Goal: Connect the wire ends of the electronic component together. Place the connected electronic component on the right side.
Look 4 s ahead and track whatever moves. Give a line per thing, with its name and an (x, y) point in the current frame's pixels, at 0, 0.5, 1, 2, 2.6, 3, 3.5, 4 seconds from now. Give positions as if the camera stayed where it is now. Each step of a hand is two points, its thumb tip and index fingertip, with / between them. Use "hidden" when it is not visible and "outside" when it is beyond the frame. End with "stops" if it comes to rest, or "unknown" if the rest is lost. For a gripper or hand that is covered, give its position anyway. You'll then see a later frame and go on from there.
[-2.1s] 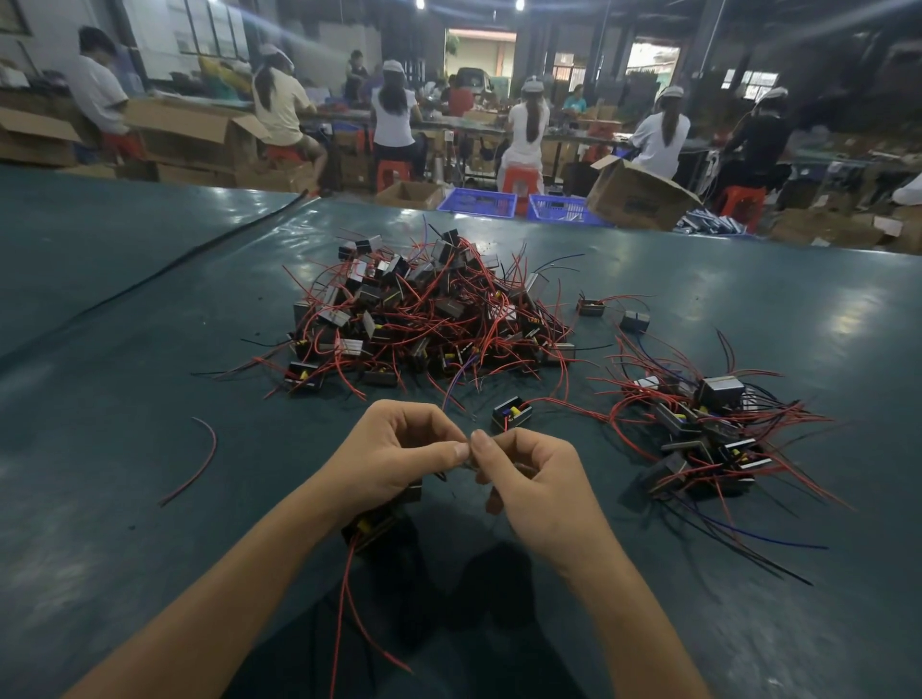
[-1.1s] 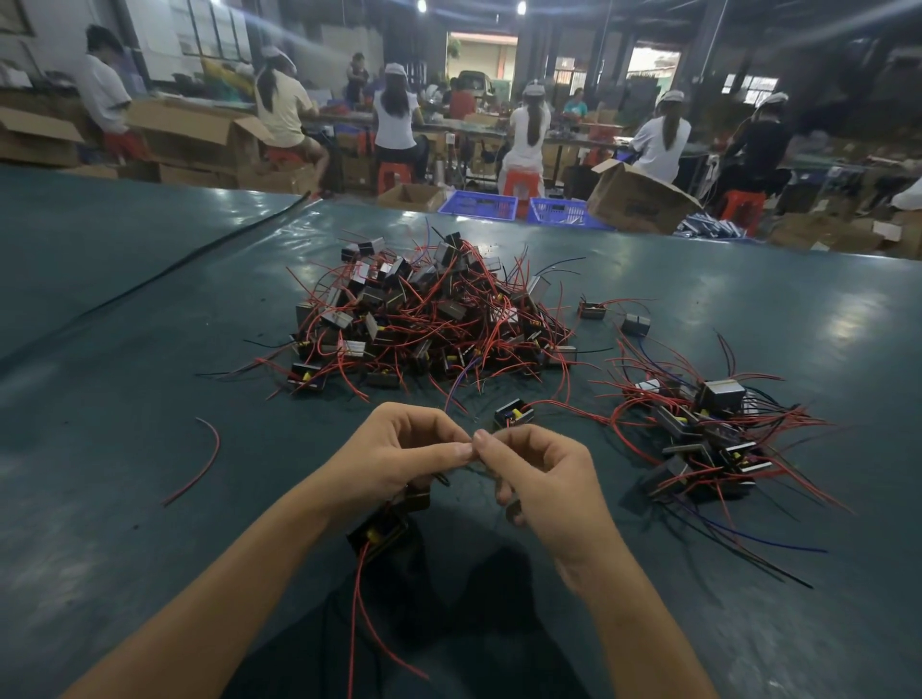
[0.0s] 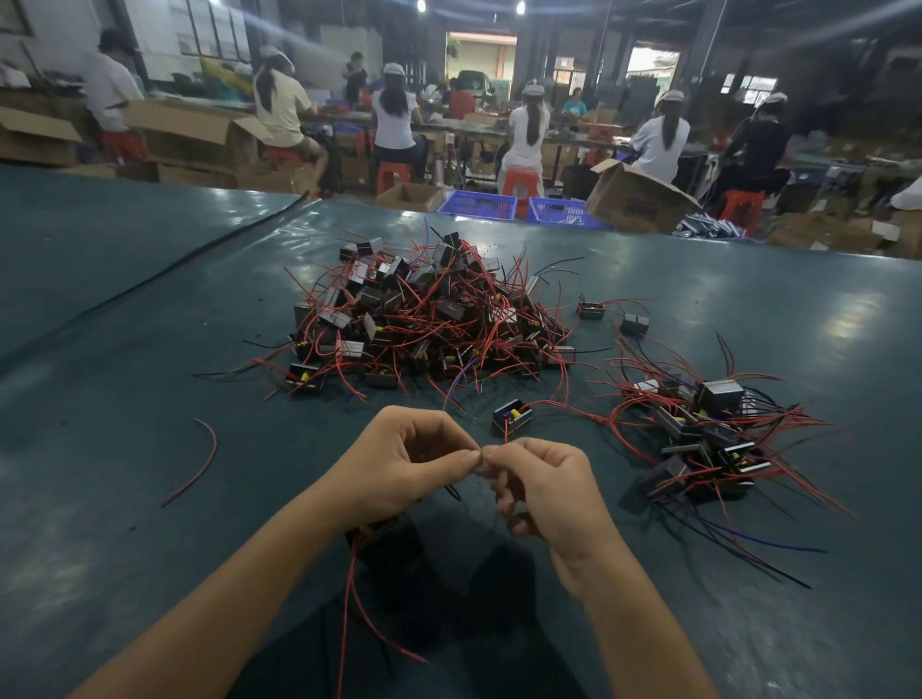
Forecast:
joined pair of black modules with red wires: (369, 533) (375, 523) (374, 524) (378, 517) (374, 518) (438, 506) (518, 481) (660, 382)
left hand: (478, 453)/(480, 456) (469, 451)/(468, 459) (473, 451)/(479, 455) (471, 441)/(469, 444) (470, 443)/(471, 448) (446, 406)/(467, 426) (438, 451)/(448, 446) (447, 463)/(453, 414)
right hand: (479, 449)/(483, 475) (473, 441)/(476, 451) (481, 433)/(484, 445) (480, 436)/(481, 438) (472, 443)/(480, 456) (522, 416)/(524, 433) (602, 388)/(591, 399) (785, 269)/(778, 272)

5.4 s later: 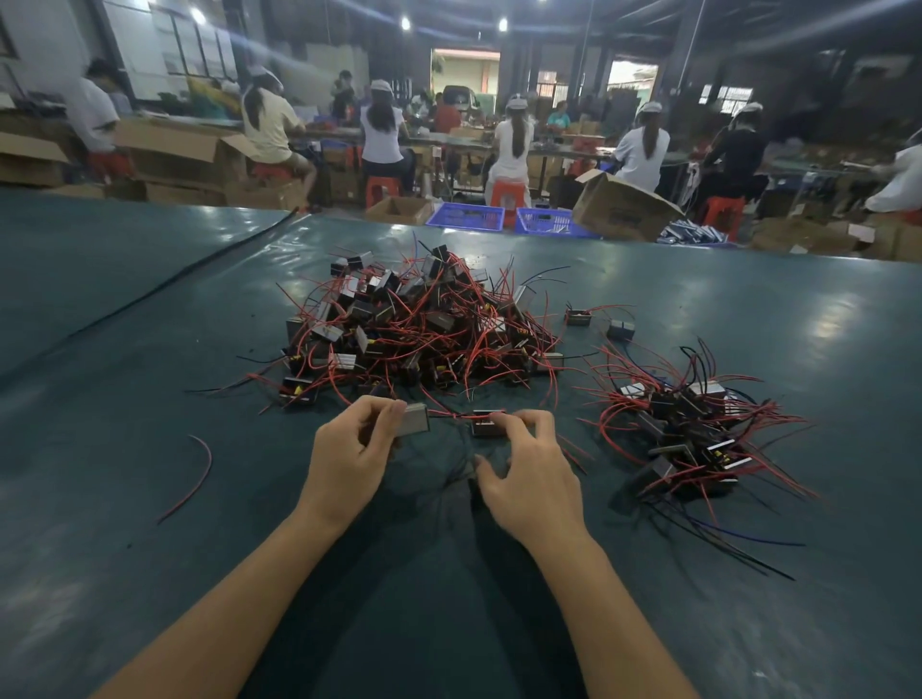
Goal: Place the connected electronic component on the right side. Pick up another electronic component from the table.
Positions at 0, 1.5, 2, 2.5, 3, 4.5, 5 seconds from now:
grey module with red, black and purple wires: (411, 419) (391, 466) (393, 455) (416, 466) hidden (414, 565) (408, 573)
black and yellow module with red wires: (487, 424) (523, 499) (526, 510) (531, 494) hidden hidden hidden
left hand: (400, 404)/(407, 421) (395, 415)/(409, 411) (426, 436)/(430, 420) (444, 461)/(442, 456) (424, 414)/(446, 437) (448, 460)/(472, 427) (448, 426)/(455, 423)
right hand: (473, 451)/(492, 407) (518, 449)/(522, 426) (525, 437)/(525, 429) (533, 428)/(533, 409) (510, 421)/(513, 429) (463, 433)/(455, 447) (457, 438)/(453, 437)

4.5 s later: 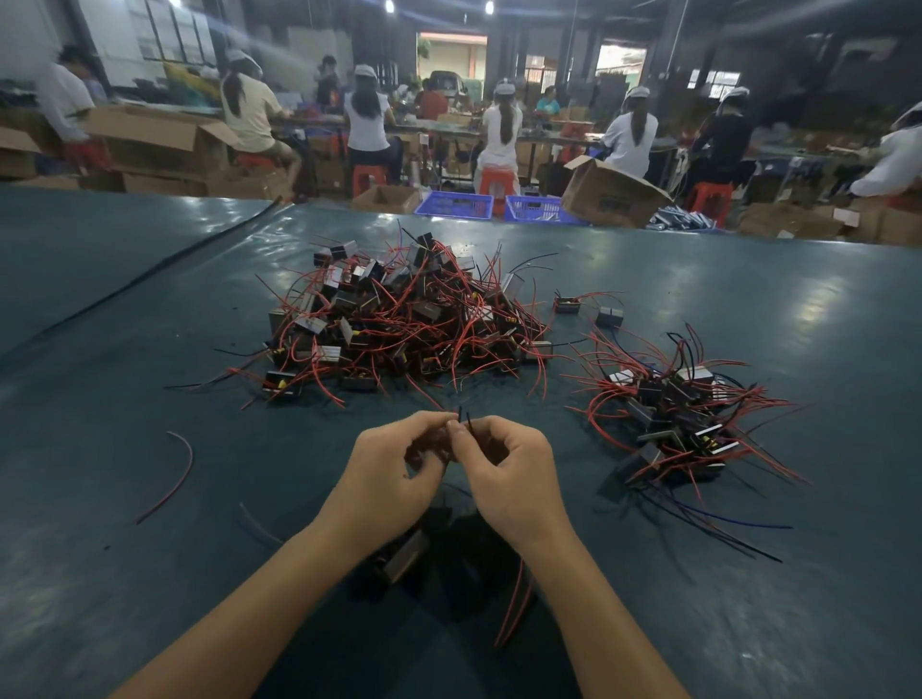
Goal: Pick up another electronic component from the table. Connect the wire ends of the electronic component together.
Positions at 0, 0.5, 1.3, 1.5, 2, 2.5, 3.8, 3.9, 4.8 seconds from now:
grey module with red, black and purple wires: (402, 556) (395, 565) (390, 574) (401, 567) (415, 575) (418, 572) (419, 561) stops
left hand: (435, 450)/(459, 417) (434, 417)/(441, 413) (437, 417)/(439, 422) (431, 429)/(425, 433) (423, 416)/(423, 433) (443, 425)/(445, 414) (446, 423)/(453, 416) (447, 423)/(452, 418) (439, 413)/(451, 410)
right hand: (450, 423)/(442, 437) (443, 429)/(439, 427) (434, 444)/(432, 440) (437, 444)/(433, 444) (435, 444)/(434, 444) (440, 441)/(433, 432) (448, 438)/(451, 427) (451, 439)/(451, 427) (450, 428)/(445, 418)

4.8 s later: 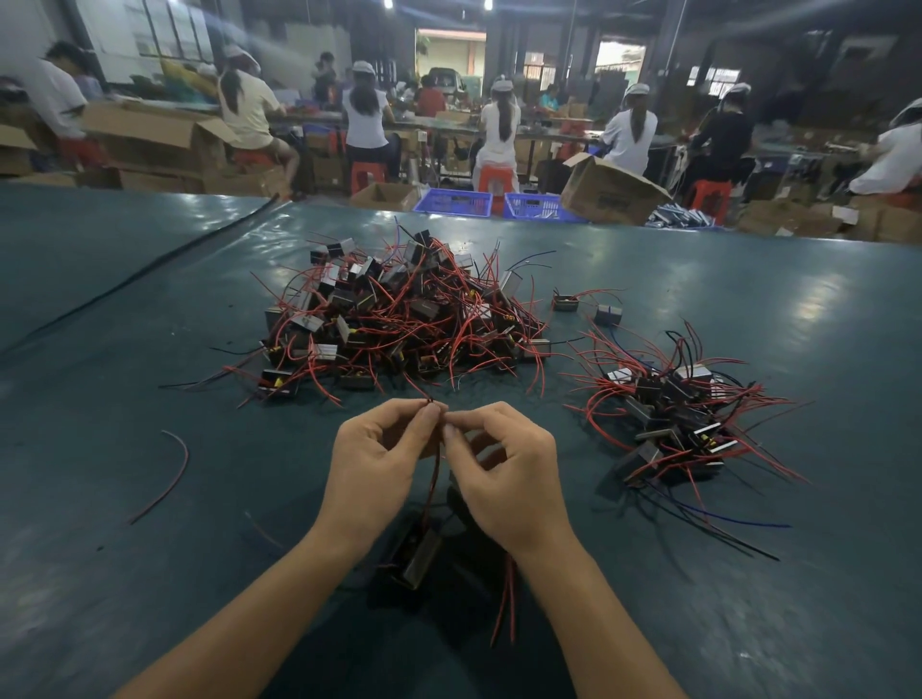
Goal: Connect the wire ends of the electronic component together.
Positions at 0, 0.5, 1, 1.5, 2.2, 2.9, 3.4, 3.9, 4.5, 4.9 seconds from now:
grey module with red, black and purple wires: (415, 555) (399, 575) (393, 576) (380, 580) (366, 576) (358, 578) (344, 570) (342, 560) (338, 562) (340, 555)
black and yellow module with red wires: hidden (459, 494) (461, 493) (447, 501) (445, 511) (441, 521) (439, 521) (432, 513) stops
left hand: (436, 412)/(449, 408) (448, 429)/(466, 426) (444, 431)/(460, 430) (446, 424)/(456, 427) (445, 423)/(456, 431) (447, 432)/(459, 435) (449, 453)/(452, 449) (439, 437)/(448, 432) (441, 440)/(444, 437) (437, 438)/(440, 432)
right hand: (448, 426)/(442, 416) (456, 408)/(452, 398) (452, 408)/(459, 422) (455, 418)/(458, 423) (455, 414)/(452, 409) (455, 415)/(456, 433) (459, 430)/(460, 456) (453, 418)/(450, 441) (446, 426)/(450, 449) (445, 424)/(449, 448)

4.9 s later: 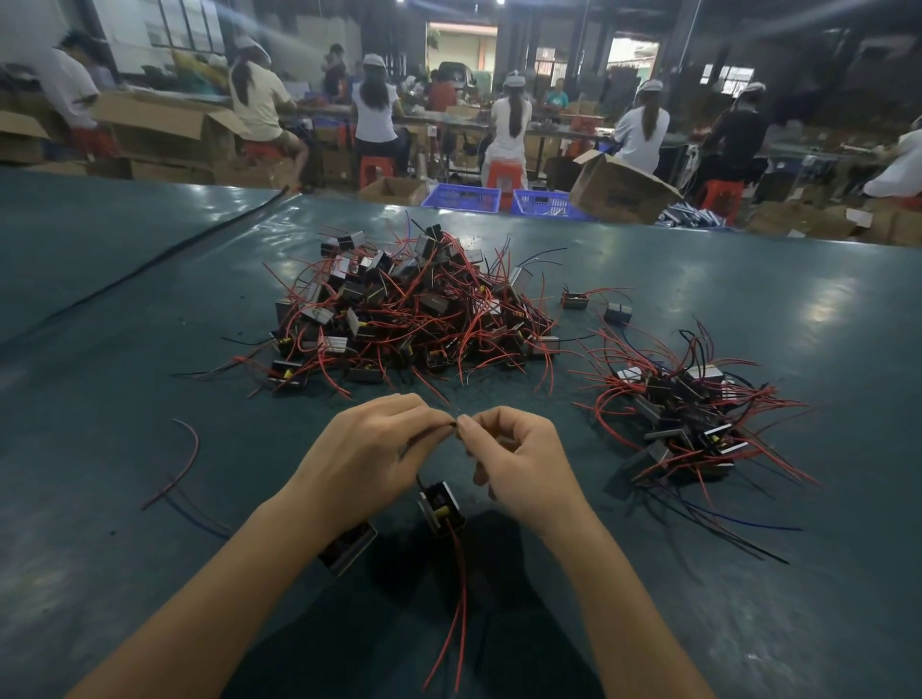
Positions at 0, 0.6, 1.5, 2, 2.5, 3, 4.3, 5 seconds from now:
left hand: (447, 432)/(450, 426) (453, 430)/(452, 426) (458, 439)/(455, 436) (448, 420)/(457, 414) (452, 427)/(460, 423) (449, 431)/(455, 428) (449, 423)/(459, 419) (413, 429)/(396, 386)
right hand: (454, 419)/(459, 443) (454, 425)/(452, 438) (464, 427)/(467, 457) (452, 415)/(459, 413) (450, 418)/(454, 422) (453, 417)/(454, 427) (449, 442)/(432, 417) (439, 433)/(431, 438)

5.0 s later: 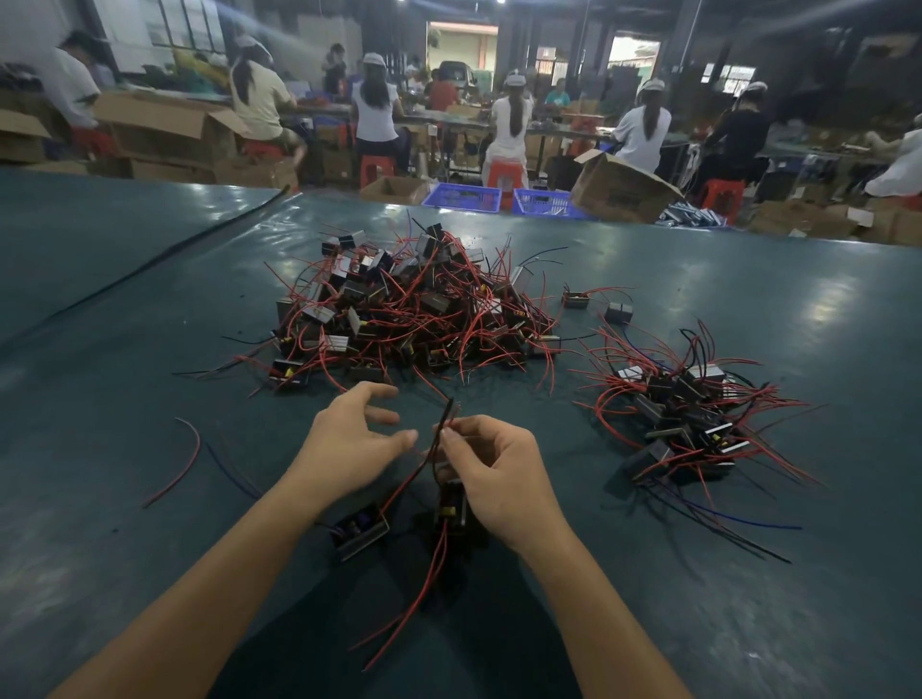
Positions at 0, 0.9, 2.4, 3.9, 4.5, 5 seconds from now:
black and yellow module with red wires: (452, 506) (440, 484) (462, 515) (462, 520) stops
left hand: (415, 428)/(398, 385) (417, 393)/(375, 314) (429, 377)/(447, 396) (452, 413)/(461, 399) (461, 421)/(474, 410) (453, 412)/(464, 405)
right hand: (441, 432)/(433, 437) (433, 437)/(426, 411) (482, 391)/(477, 400) (459, 408)/(452, 408) (452, 401)/(451, 396) (455, 406)/(452, 404)

